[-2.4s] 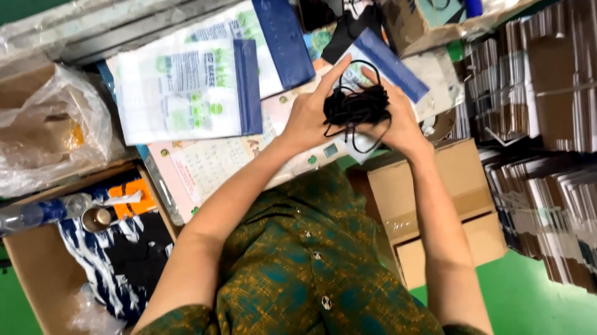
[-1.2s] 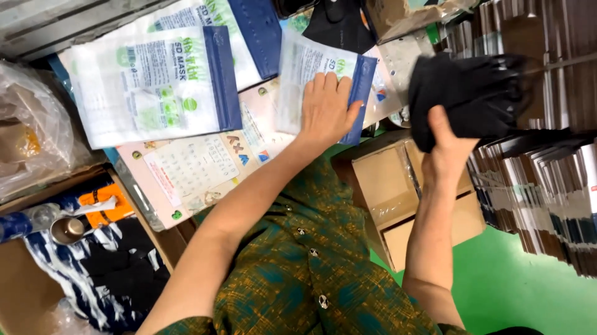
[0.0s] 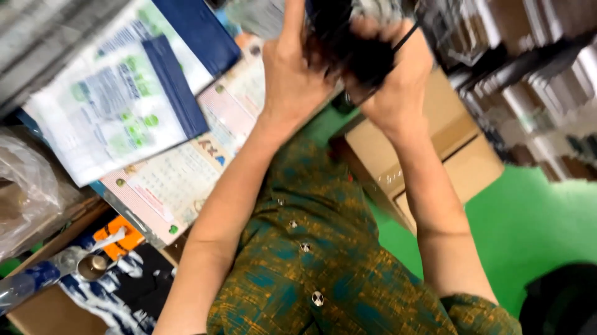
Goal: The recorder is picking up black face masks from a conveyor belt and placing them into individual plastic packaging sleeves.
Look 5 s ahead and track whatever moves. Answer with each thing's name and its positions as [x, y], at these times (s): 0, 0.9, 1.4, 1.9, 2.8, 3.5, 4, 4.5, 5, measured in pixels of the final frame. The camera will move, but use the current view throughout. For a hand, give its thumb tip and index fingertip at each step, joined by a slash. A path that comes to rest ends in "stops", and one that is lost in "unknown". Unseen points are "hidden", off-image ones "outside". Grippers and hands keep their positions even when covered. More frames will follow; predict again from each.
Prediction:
plastic mask sleeve with blue top: [269, 19] [353, 62] [340, 58] outside hidden hidden hidden hidden hidden
stack of black face masks: hidden hidden hidden hidden hidden hidden outside outside [109, 22]
left hand: [328, 41]/[311, 3] [363, 84]/[368, 28] [350, 52]/[352, 37] outside [216, 115]/[173, 67] outside outside outside [172, 31]/outside
right hand: [346, 54]/[360, 28] [378, 82]/[374, 66] [378, 42]/[382, 28] outside [254, 44]/[246, 38] [245, 37]/[241, 45] [248, 24]/[252, 39] [245, 16]/[248, 31] outside

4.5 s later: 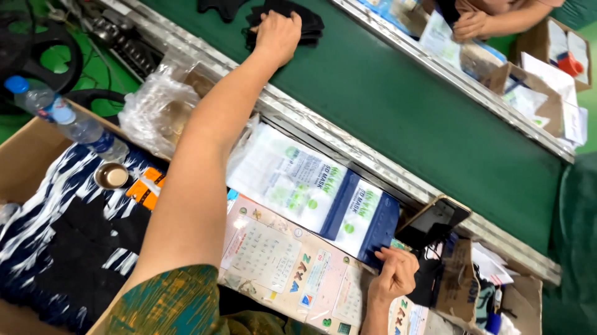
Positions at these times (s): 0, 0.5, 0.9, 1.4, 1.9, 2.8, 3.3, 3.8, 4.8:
stack of black face masks: [289, 24] [406, 243] [462, 323] [386, 288] [362, 295] [357, 324] [404, 292] [404, 283] [414, 299]
plastic mask sleeve with blue top: [291, 177] [291, 177] [291, 177] [291, 177] [291, 177] [291, 177] [294, 194] [321, 201] [384, 245]
left hand: [290, 45]/[288, 12] [380, 234]/[391, 214] [356, 254]/[358, 229] [355, 290]/[359, 249] [346, 313]/[359, 241] [350, 314]/[389, 298] [333, 221]/[328, 207] [349, 226]/[346, 221] [411, 276]/[427, 246]
right hand: [392, 252]/[380, 252] [411, 229]/[434, 201] outside/[481, 332] [395, 316]/[467, 313] [346, 302]/[370, 278] [352, 297]/[385, 267] [376, 293]/[394, 291] [373, 282]/[400, 271] [396, 287]/[408, 277]

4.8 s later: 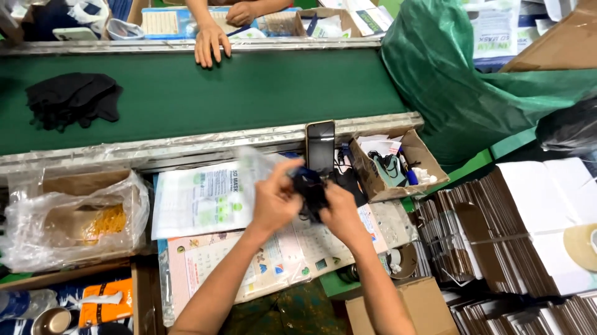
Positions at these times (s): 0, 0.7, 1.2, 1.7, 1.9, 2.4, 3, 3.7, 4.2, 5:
plastic mask sleeve with blue top: [264, 177] [304, 207] [340, 208] [341, 207] [314, 197] hidden hidden hidden hidden hidden
left hand: [305, 183]/[297, 156] [322, 204]/[321, 190] [335, 202]/[333, 196] [327, 193]/[330, 188] [303, 166]/[299, 159] [257, 244]/[259, 189] [233, 210]/[229, 180] [247, 221]/[239, 189] [226, 175]/[216, 152] [150, 115]/[120, 77]
right hand: [315, 200]/[315, 188] [326, 208]/[325, 201] [341, 202]/[350, 202] [346, 197]/[354, 194] [335, 191]/[343, 189] unknown

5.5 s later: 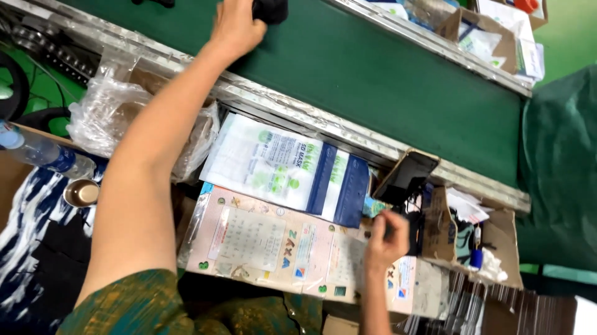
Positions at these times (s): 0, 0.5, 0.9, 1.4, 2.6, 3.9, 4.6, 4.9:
stack of black face masks: [266, 9] [378, 252] [467, 263] [381, 272] [358, 288] [393, 260] [379, 260] [382, 256]
plastic mask sleeve with blue top: [269, 165] [269, 165] [269, 165] [269, 165] [269, 165] [281, 174] [300, 178] [303, 178]
left hand: [256, 24]/[258, 3] [347, 202]/[354, 172] [340, 213]/[343, 184] [347, 254]/[355, 238] [337, 273]/[369, 237] [327, 201]/[328, 198] [332, 203]/[332, 203] [331, 202]/[333, 199]
right hand: [381, 214]/[385, 208] [369, 205]/[384, 172] [444, 248]/[475, 241] [386, 274]/[449, 263] [354, 257]/[364, 238] [366, 245]/[383, 231] [361, 240]/[374, 227] [366, 236]/[377, 224]

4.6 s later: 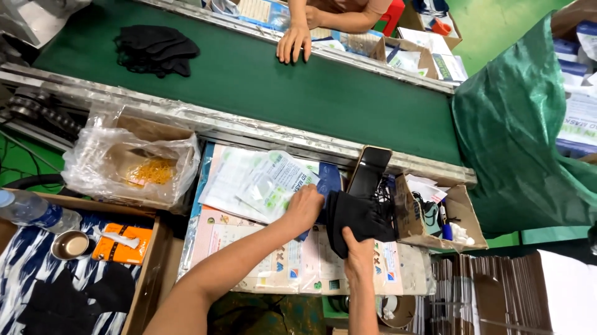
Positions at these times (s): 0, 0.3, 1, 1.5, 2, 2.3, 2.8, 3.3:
stack of black face masks: [359, 221] [364, 215] [345, 209] hidden hidden hidden hidden hidden
plastic mask sleeve with blue top: [280, 188] [282, 187] [316, 193] [337, 213] [370, 211] [381, 222] [348, 198] hidden
left hand: [313, 204]/[313, 204] [312, 202]/[313, 200] [337, 205]/[342, 167] [360, 229]/[376, 181] [373, 219]/[376, 208] [389, 221]/[387, 215] [351, 175]/[350, 139] [297, 255]/[306, 207]
right hand: [345, 228]/[354, 215] [349, 222]/[356, 212] [345, 210]/[355, 195] [355, 225]/[358, 213] [382, 220]/[387, 211] [390, 219]/[395, 223] [381, 192]/[381, 191] [436, 190]/[429, 189]

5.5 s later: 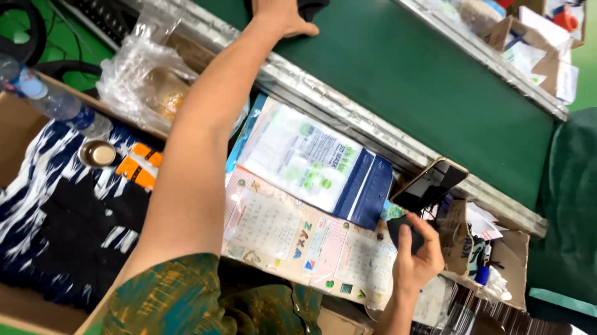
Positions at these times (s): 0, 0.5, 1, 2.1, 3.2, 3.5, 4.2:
stack of black face masks: hidden [381, 74] outside [364, 255] [365, 279] [380, 271] [419, 263]
plastic mask sleeve with blue top: [306, 156] [306, 156] [306, 156] [306, 156] [306, 156] [306, 156] [318, 179]
right hand: [406, 225]/[415, 217] [431, 208]/[475, 177] [459, 332]/[464, 297] [352, 273]/[373, 255] [356, 271]/[371, 250] [355, 270]/[367, 254] [394, 257]/[414, 248]

